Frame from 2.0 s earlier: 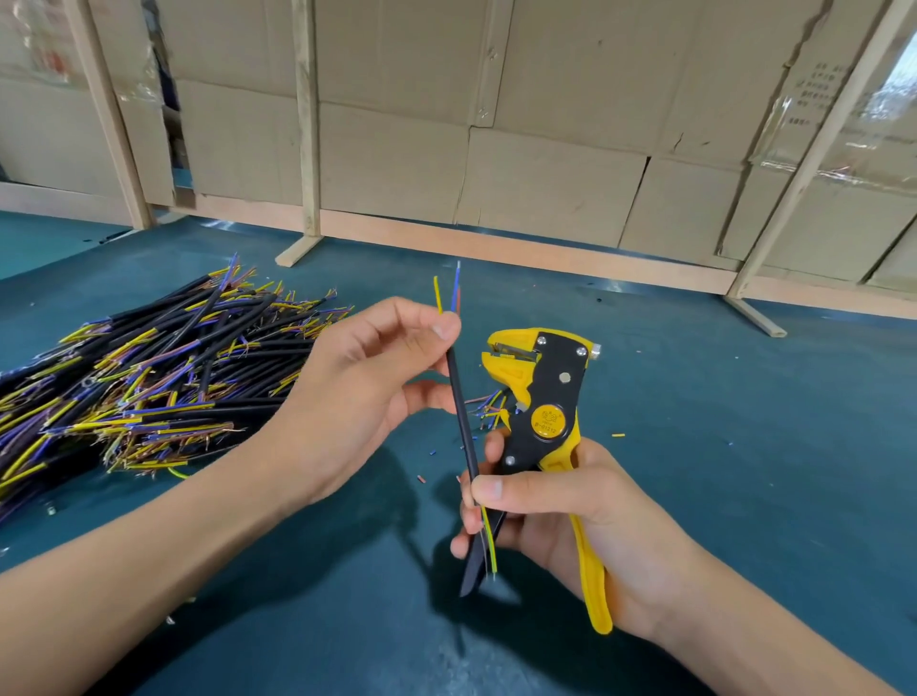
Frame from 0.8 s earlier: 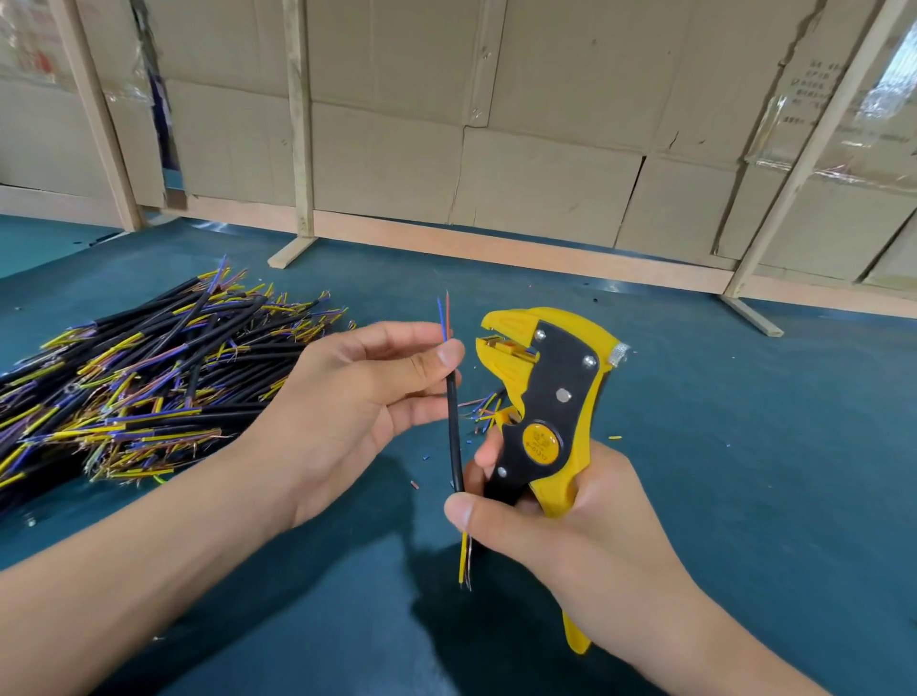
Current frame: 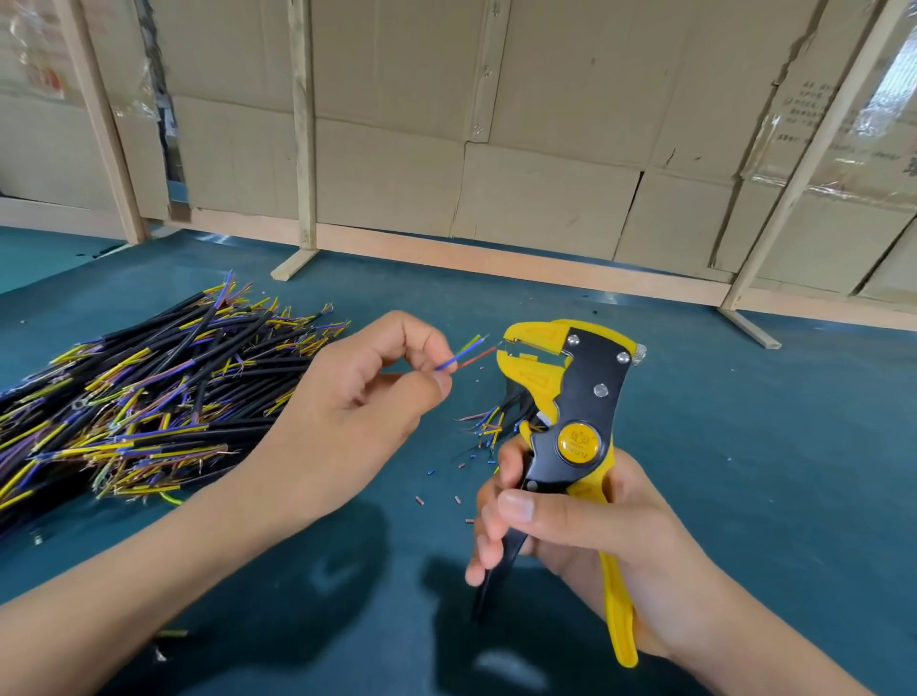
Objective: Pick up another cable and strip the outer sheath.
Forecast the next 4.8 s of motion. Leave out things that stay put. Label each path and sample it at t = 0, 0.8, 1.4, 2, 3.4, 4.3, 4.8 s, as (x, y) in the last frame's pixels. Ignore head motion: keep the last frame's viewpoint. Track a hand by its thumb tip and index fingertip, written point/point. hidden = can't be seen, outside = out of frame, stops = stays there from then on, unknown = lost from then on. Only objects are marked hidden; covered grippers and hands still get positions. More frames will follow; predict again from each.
yellow and black wire stripper: (577, 443) (570, 451) (551, 461) (563, 469) (574, 445) hidden hidden
short black three-wire cable: (430, 372) (401, 364) (388, 374) (386, 377) (447, 374) hidden hidden
left hand: (443, 383)/(442, 380) (434, 356)/(443, 370) (441, 366)/(447, 377) (443, 367)/(453, 375) (423, 367)/(435, 358) unknown
right hand: (492, 505)/(491, 482) (495, 516)/(488, 500) (478, 522)/(487, 530) (483, 517)/(506, 543) (500, 491)/(508, 503) unknown

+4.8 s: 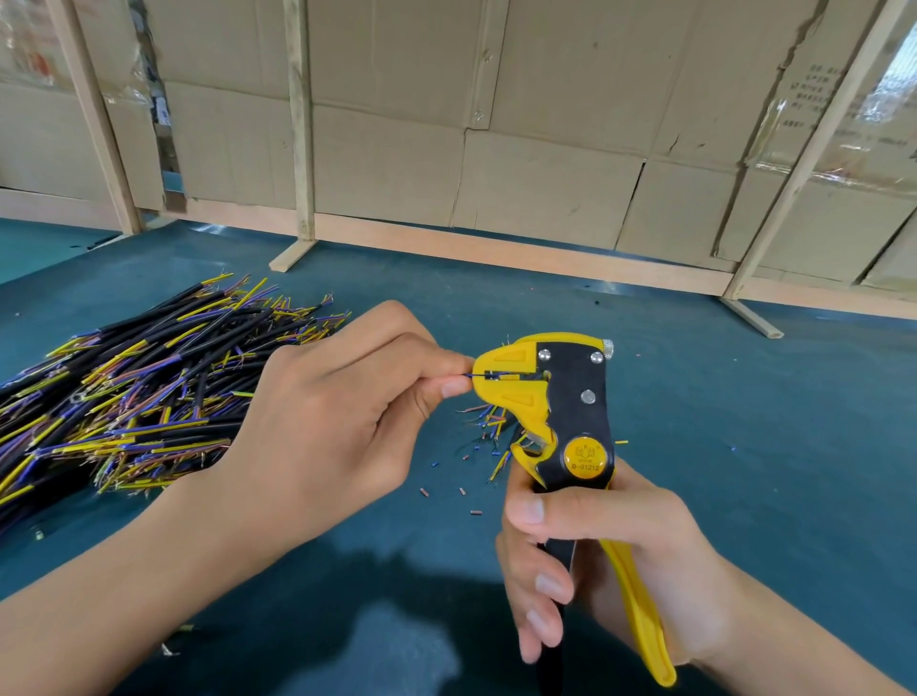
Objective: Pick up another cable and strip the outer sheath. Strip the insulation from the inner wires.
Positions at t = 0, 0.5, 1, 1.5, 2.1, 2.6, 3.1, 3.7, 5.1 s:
yellow and black wire stripper: hidden hidden (569, 432) (695, 395) (602, 417) (605, 419) (602, 417) (613, 412) (569, 442)
short black three-wire cable: hidden hidden hidden hidden hidden (425, 320) (484, 400) (502, 429) (367, 418)

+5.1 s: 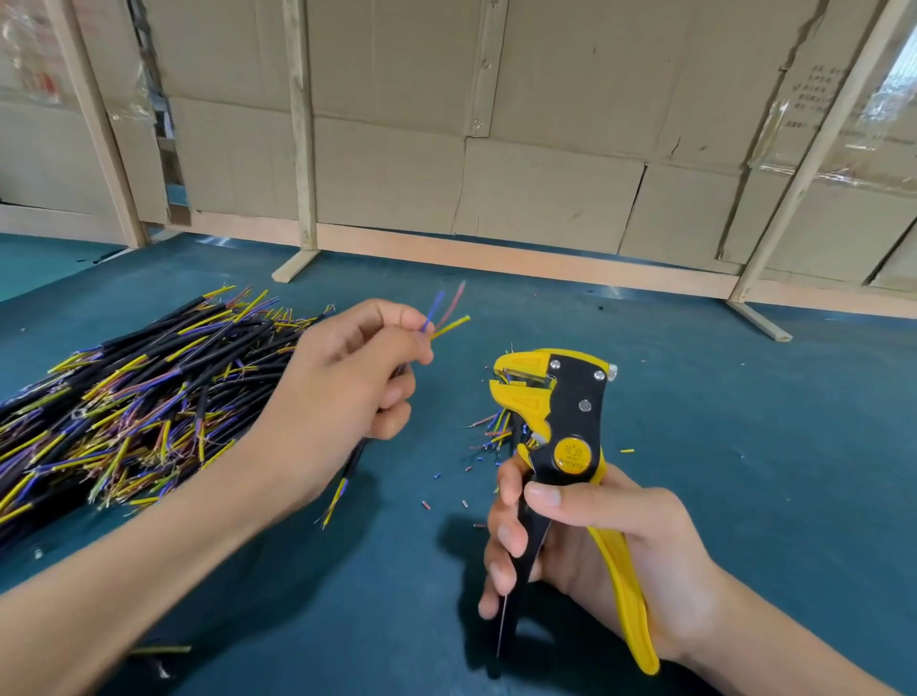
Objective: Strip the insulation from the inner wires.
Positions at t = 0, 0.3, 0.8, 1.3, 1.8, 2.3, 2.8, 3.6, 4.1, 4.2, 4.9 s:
yellow and black wire stripper: (572, 455) (570, 453) (569, 453) (585, 456) (584, 460) (578, 467) (579, 474) (581, 474) (589, 459) (591, 456) (589, 465)
short black three-wire cable: (367, 431) (350, 424) (349, 429) (379, 452) (352, 456) (348, 461) (342, 468) (335, 464) (336, 468) (338, 463) (392, 391)
left hand: (422, 349)/(423, 347) (408, 309)/(402, 338) (412, 318)/(420, 324) (445, 355)/(467, 362) (440, 367)/(456, 374) (436, 385)/(446, 384) (454, 392)/(469, 391) (444, 387)/(455, 365) (468, 389)/(475, 391) (450, 374)/(469, 383) (436, 353)/(427, 376)
right hand: (516, 503)/(498, 499) (514, 499)/(497, 496) (512, 501)/(495, 500) (521, 500)/(506, 499) (519, 502)/(502, 501) (515, 510)/(506, 512) (509, 516)/(517, 527) (507, 515)/(533, 539) (526, 502)/(561, 527) (524, 500)/(557, 527) (515, 500)/(524, 520)

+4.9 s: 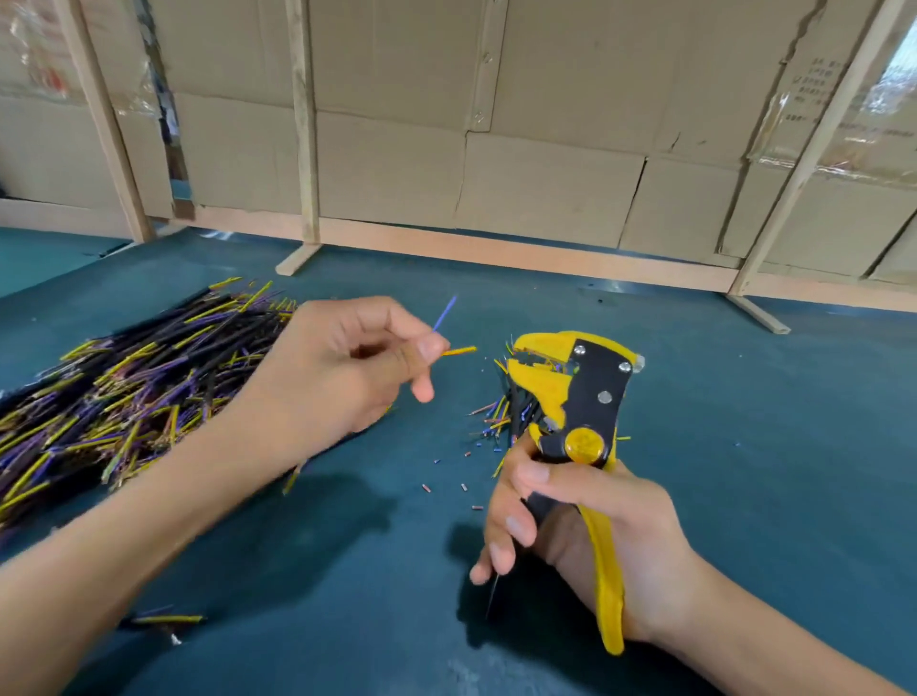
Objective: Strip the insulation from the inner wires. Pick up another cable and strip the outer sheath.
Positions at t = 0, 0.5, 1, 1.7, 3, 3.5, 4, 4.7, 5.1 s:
yellow and black wire stripper: (583, 445) (577, 448) (572, 446) (570, 444) (578, 447) (597, 430) (602, 425) (590, 424) (599, 433)
short black three-wire cable: (394, 376) (461, 368) (462, 361) (477, 361) (474, 361) (339, 273) (491, 407) stops
short black three-wire cable: hidden hidden hidden hidden hidden hidden hidden (392, 390) (418, 334)
left hand: (436, 339)/(428, 361) (449, 365)/(446, 363) (443, 359)/(444, 353) (433, 370)/(461, 355) (427, 380)/(456, 365) (328, 282)/(334, 280) (521, 330)/(487, 297) (385, 380)/(374, 389) (432, 275)/(460, 254)
right hand: (511, 478)/(521, 498) (513, 487)/(520, 495) (514, 491)/(514, 493) (509, 487)/(513, 501) (520, 494)/(536, 510) (533, 466)/(555, 490) (537, 454)/(540, 464) (522, 453)/(527, 459) (522, 457)/(529, 461)

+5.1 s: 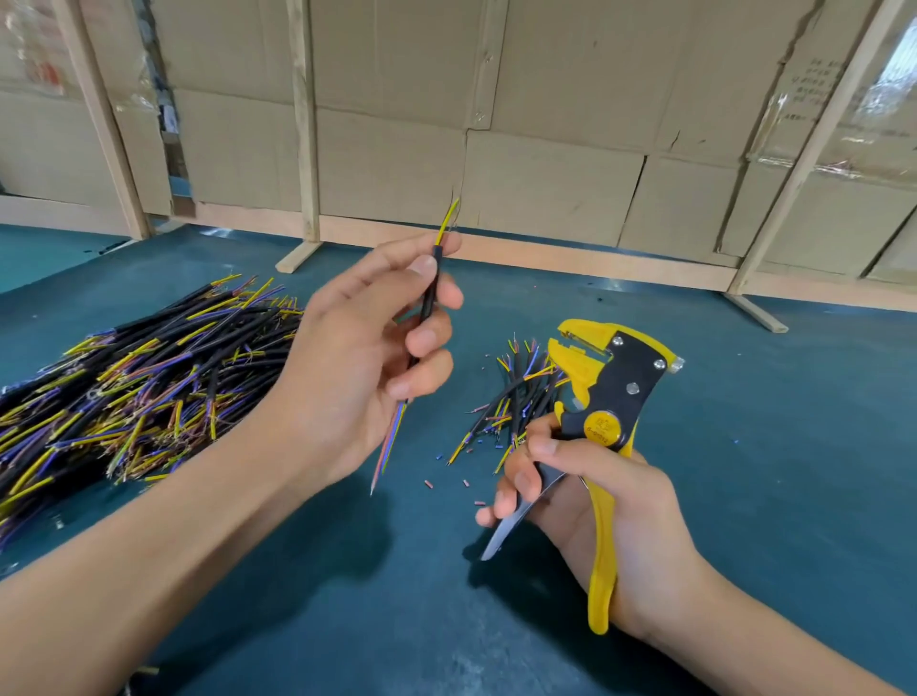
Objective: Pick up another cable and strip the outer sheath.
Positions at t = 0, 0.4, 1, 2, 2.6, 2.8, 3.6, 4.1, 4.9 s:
yellow and black wire stripper: (602, 429) (626, 423) (598, 422) (603, 411) (624, 396) (621, 391) (628, 395) (631, 395) (637, 390)
short black three-wire cable: (421, 330) (482, 401) (501, 396) (478, 329) (447, 339) (451, 323) (456, 335) (466, 335) (448, 305)
left hand: (435, 271)/(463, 251) (497, 344)/(530, 293) (495, 351)/(515, 309) (510, 398)/(528, 399) (510, 398)/(510, 406) (522, 399)/(515, 395) (511, 388)/(524, 422) (523, 412)/(511, 429) (504, 366)/(498, 395)
right hand: (525, 453)/(531, 456) (539, 432)/(526, 436) (506, 465)/(502, 445) (522, 451)/(519, 429) (539, 424)/(539, 408) (543, 408)/(537, 409) (534, 427)/(549, 415) (528, 439)/(547, 407) (553, 411)/(560, 414)

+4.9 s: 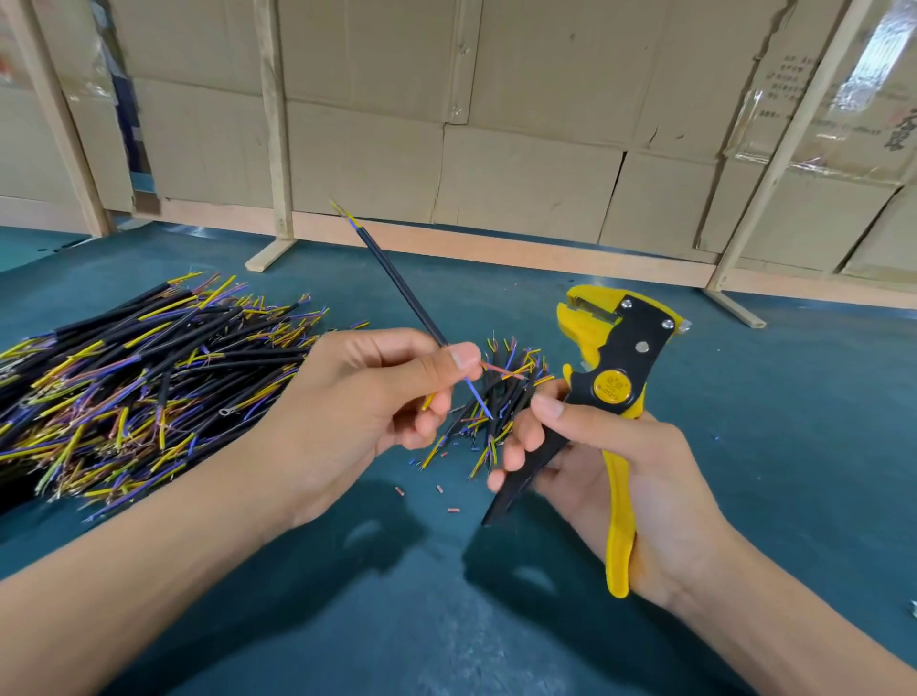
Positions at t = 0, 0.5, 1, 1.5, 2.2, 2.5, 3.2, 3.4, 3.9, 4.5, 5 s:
yellow and black wire stripper: (612, 387) (557, 448) (560, 449) (569, 449) (567, 432) (583, 431) (556, 443) (555, 441) (555, 441) (557, 439) (558, 432)
short black three-wire cable: (411, 300) (364, 252) (376, 257) (378, 259) (382, 273) (239, 235) (358, 309) (346, 306) (349, 330) (343, 330) (349, 342)
left hand: (473, 364)/(467, 395) (432, 336)/(427, 368) (453, 339)/(442, 371) (461, 345)/(456, 376) (460, 349)/(432, 399) (339, 276)/(335, 312) (441, 325)/(462, 346) (444, 325)/(466, 339) (438, 326)/(459, 364) (445, 327)/(468, 356) (451, 341)/(473, 373)
right hand: (524, 411)/(532, 414) (483, 495)/(493, 506) (484, 493)/(488, 503) (489, 502)/(508, 515) (489, 490)/(534, 515) (498, 476)/(538, 501) (478, 487)/(491, 503) (478, 485)/(488, 498) (476, 485)/(489, 501) (481, 480)/(493, 498) (489, 470)/(496, 486)

